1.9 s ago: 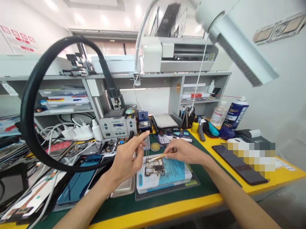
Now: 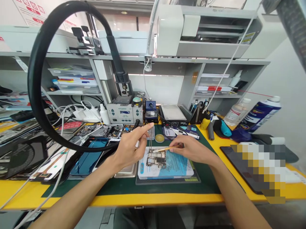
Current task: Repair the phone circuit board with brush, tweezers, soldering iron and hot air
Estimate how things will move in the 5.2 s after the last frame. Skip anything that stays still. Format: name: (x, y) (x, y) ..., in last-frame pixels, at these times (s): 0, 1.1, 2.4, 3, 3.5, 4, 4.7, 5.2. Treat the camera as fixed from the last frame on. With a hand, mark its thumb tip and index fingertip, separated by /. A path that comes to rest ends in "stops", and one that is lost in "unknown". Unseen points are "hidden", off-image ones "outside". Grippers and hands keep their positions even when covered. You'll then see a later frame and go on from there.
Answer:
gold-handled precision tool: (166, 149) (167, 149) (166, 150) (165, 151) (165, 152) (172, 151) (170, 156) (167, 160)
right hand: (170, 149)/(170, 151) (172, 149)/(171, 151) (172, 149)/(170, 151) (171, 150)/(169, 152) (170, 151)/(170, 153) (177, 152)/(178, 154) (175, 157)/(178, 160) (174, 163)/(177, 167)

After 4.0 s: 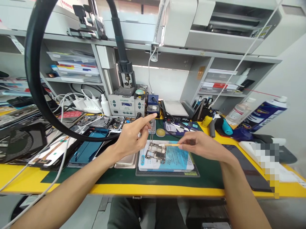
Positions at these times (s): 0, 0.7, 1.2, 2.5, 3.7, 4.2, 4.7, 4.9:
gold-handled precision tool: (173, 145) (172, 149) (168, 153) (166, 152) (168, 153) (166, 152) (167, 152) (165, 151)
right hand: (179, 146)/(179, 148) (177, 150)/(179, 155) (175, 157)/(178, 161) (170, 156)/(168, 155) (173, 155)/(174, 158) (171, 154)/(170, 156) (171, 154)/(171, 157) (169, 154)/(168, 156)

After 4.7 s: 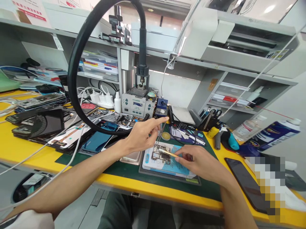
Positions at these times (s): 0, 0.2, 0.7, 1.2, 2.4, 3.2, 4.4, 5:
gold-handled precision tool: (172, 155) (169, 153) (170, 154) (168, 154) (169, 154) (170, 154) (180, 142) (181, 141)
left hand: (155, 129)/(168, 119) (155, 130)/(167, 119) (155, 130)/(167, 119) (155, 130)/(167, 119) (155, 129)/(168, 119) (155, 129)/(168, 119) (163, 131)/(166, 119) (162, 126)/(160, 117)
right hand: (175, 157)/(174, 160) (174, 156)/(172, 159) (174, 157)/(172, 159) (174, 157)/(171, 159) (174, 156)/(173, 159) (175, 156)/(174, 158) (186, 145)/(186, 149) (186, 144)/(186, 147)

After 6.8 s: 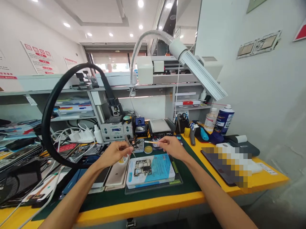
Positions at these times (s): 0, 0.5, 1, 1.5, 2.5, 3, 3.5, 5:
metal tweezers: (130, 146) (137, 143) (135, 146) (135, 147) (134, 148) (133, 146) (134, 145) (136, 146)
gold-handled precision tool: (156, 143) (161, 141) (160, 142) (160, 138) (148, 140) (154, 136) stops
left hand: (135, 149)/(131, 154) (139, 144)/(142, 144) (135, 145)/(140, 144) (136, 146)/(142, 144) (136, 146)/(141, 146) (136, 145)/(137, 149) (139, 147)/(139, 153) (139, 153)/(141, 153)
right hand: (157, 142)/(158, 146) (159, 138)/(161, 142) (156, 143)/(162, 150) (155, 141)/(154, 143) (138, 143)/(138, 147) (146, 138)/(148, 146) (147, 139)/(150, 151) (148, 140)/(153, 153)

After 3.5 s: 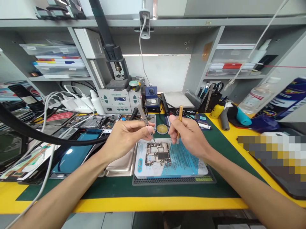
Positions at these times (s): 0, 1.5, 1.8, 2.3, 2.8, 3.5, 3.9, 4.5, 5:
gold-handled precision tool: (180, 118) (178, 116) (178, 116) (177, 116) (179, 125) (177, 126) (176, 126) (171, 124) (169, 123)
left hand: (156, 128)/(154, 136) (156, 136)/(157, 137) (156, 136)/(157, 137) (157, 135)/(157, 137) (156, 134)/(155, 138) (157, 134)/(153, 142) (156, 134)/(152, 143) (155, 134)/(148, 144) (153, 136)/(150, 142)
right hand: (169, 116)/(171, 134) (170, 117)/(176, 137) (170, 118)/(175, 137) (169, 117)/(175, 138) (164, 123)/(165, 139) (161, 126)/(164, 141) (160, 127)/(165, 141) (155, 126)/(163, 140) (154, 125)/(162, 139)

